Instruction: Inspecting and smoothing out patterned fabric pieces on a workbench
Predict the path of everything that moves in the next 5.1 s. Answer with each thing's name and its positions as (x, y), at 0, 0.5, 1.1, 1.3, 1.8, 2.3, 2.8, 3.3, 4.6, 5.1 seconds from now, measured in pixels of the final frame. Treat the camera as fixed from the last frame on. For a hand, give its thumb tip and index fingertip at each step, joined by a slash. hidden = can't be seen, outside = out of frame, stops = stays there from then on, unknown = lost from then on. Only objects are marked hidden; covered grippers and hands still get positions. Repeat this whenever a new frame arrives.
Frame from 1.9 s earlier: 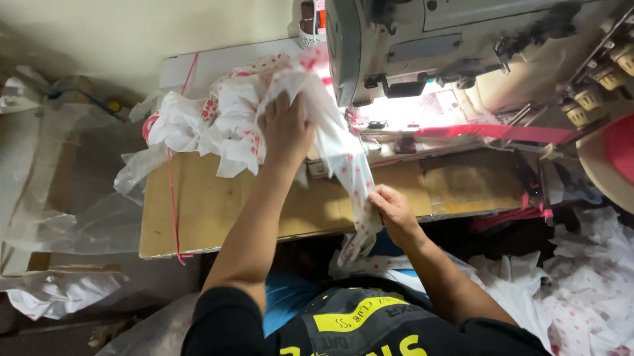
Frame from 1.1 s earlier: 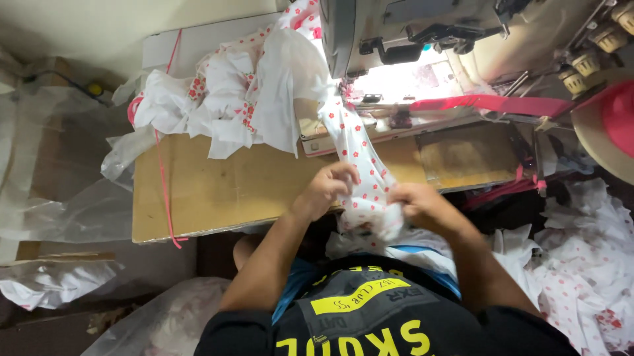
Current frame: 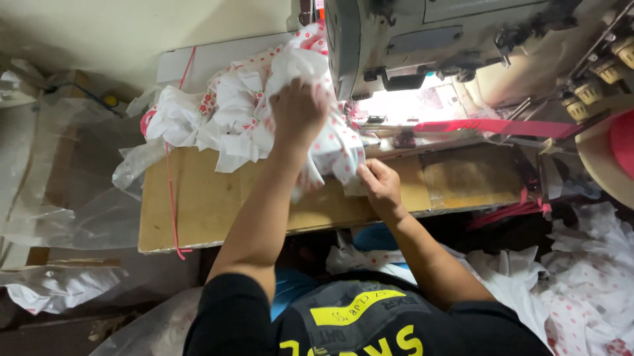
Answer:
white floral fabric garment piece: (325, 129) (309, 99) (291, 84) (308, 185) (314, 212) (261, 178) (284, 189) (264, 167) (290, 195) (305, 175)
left hand: (319, 105)/(313, 98) (334, 129)/(339, 112) (298, 119)/(291, 108) (335, 199)/(328, 189) (334, 280)/(326, 275) (223, 208)/(241, 196) (323, 153)/(325, 142) (286, 181)/(275, 174) (279, 169)/(278, 168) (348, 162)/(353, 140)
right hand: (360, 167)/(359, 175) (359, 160)/(363, 140) (359, 165)/(359, 144) (356, 187)/(342, 184) (408, 203)/(428, 212) (287, 229)/(286, 209) (335, 196)/(335, 198) (296, 232)/(301, 218) (320, 206)/(324, 203) (350, 172)/(353, 130)

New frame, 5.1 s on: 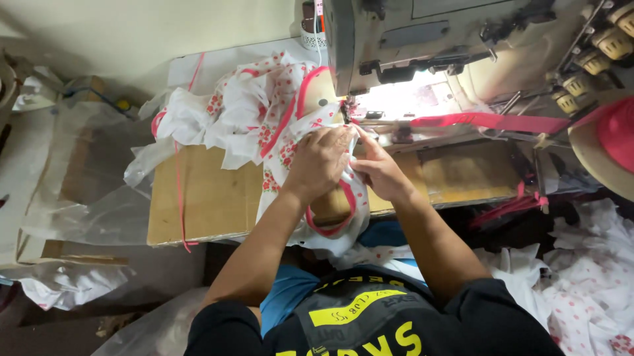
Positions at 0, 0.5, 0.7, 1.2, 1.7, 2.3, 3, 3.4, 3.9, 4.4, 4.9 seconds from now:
white floral fabric garment piece: (307, 168) (306, 166) (310, 157) (317, 150) (332, 152) (321, 164) (310, 137) (273, 157) stops
white floral fabric garment piece: (381, 259) (381, 259) (381, 259) (381, 259) (381, 259) (381, 259) (381, 259) (391, 248) (398, 258) (380, 250) (405, 264)
left hand: (348, 155)/(352, 134) (357, 147)/(349, 121) (353, 145)/(345, 123) (335, 142)/(335, 132) (324, 99)/(324, 83) (323, 203)/(327, 199) (318, 172)/(312, 175) (332, 237)/(342, 232) (361, 248)/(373, 244) (341, 239)/(342, 245) (313, 260)/(328, 257)
right hand: (350, 164)/(353, 124) (381, 180)/(379, 181) (382, 165)/(382, 168) (374, 187)/(373, 187) (359, 159)/(357, 160) (372, 180)/(371, 168) (388, 175)/(380, 161) (409, 242)/(410, 241) (420, 259)/(415, 262) (406, 264)/(405, 238) (489, 258)/(481, 258)

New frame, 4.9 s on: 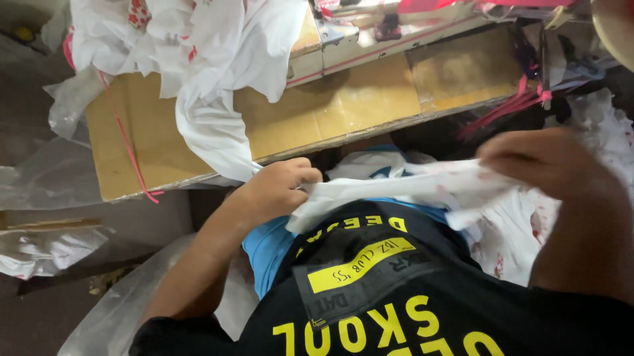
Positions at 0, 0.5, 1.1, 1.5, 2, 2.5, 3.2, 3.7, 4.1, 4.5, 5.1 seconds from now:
white floral fabric garment piece: (406, 186) (53, 50) (168, 176) (173, 174) (240, 102) (248, 87) (274, 52) (273, 36) (294, 48) (297, 42) (275, 19)
right hand: (492, 167)/(482, 169) (321, 106)/(307, 83) (267, 189)/(261, 183) (269, 178)/(263, 177) (317, 131)/(313, 133) (346, 112)/(348, 122) (346, 94)/(347, 103) (339, 69)/(337, 44) (415, 101)/(409, 99) (341, 48)/(341, 57) (339, 62)/(337, 67)

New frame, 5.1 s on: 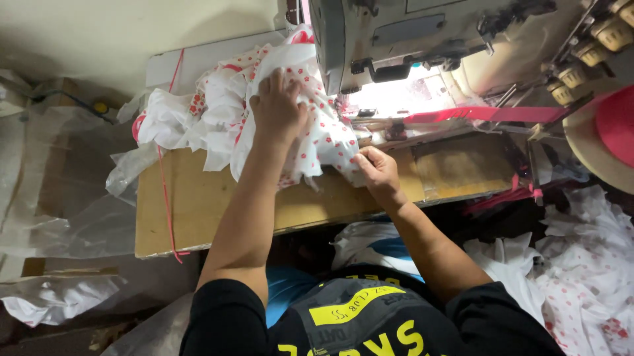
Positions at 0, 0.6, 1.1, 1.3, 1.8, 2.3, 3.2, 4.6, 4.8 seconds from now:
white floral fabric garment piece: (307, 129) (278, 104) (279, 148) (283, 184) (265, 213) (256, 188) (299, 179) (301, 164) (295, 143)
left hand: (303, 109)/(298, 92) (307, 101)/(311, 87) (299, 183)/(298, 171) (322, 183)/(323, 163) (321, 234)/(326, 221) (287, 185)/(277, 178) (333, 142)/(327, 133) (288, 163)/(299, 153) (285, 116)/(283, 114)
right hand: (355, 156)/(353, 160) (349, 146)/(343, 134) (359, 160)/(343, 154) (338, 209)/(334, 202) (301, 209)/(290, 189) (303, 210)/(306, 205) (381, 170)/(382, 172) (358, 157)/(350, 144) (351, 140)/(341, 132)

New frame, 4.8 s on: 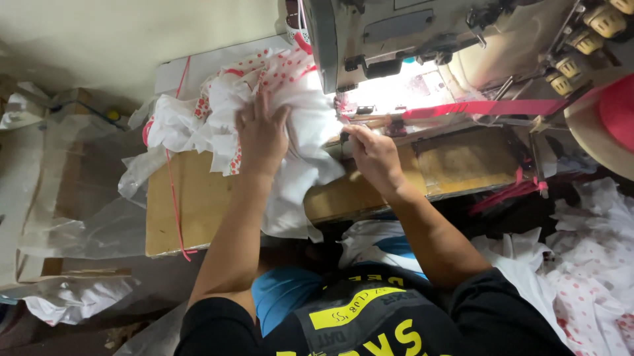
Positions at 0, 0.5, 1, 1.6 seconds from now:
white floral fabric garment piece: (295, 138) (260, 135) (276, 134) (276, 134)
white floral fabric garment piece: (371, 242) (371, 242) (390, 239) (235, 219)
left hand: (288, 117)/(287, 115) (248, 178)/(244, 157) (359, 244)/(362, 236) (186, 153)/(178, 154)
right hand: (353, 138)/(343, 130) (416, 204)/(411, 205) (413, 227)/(411, 221) (323, 213)/(321, 205)

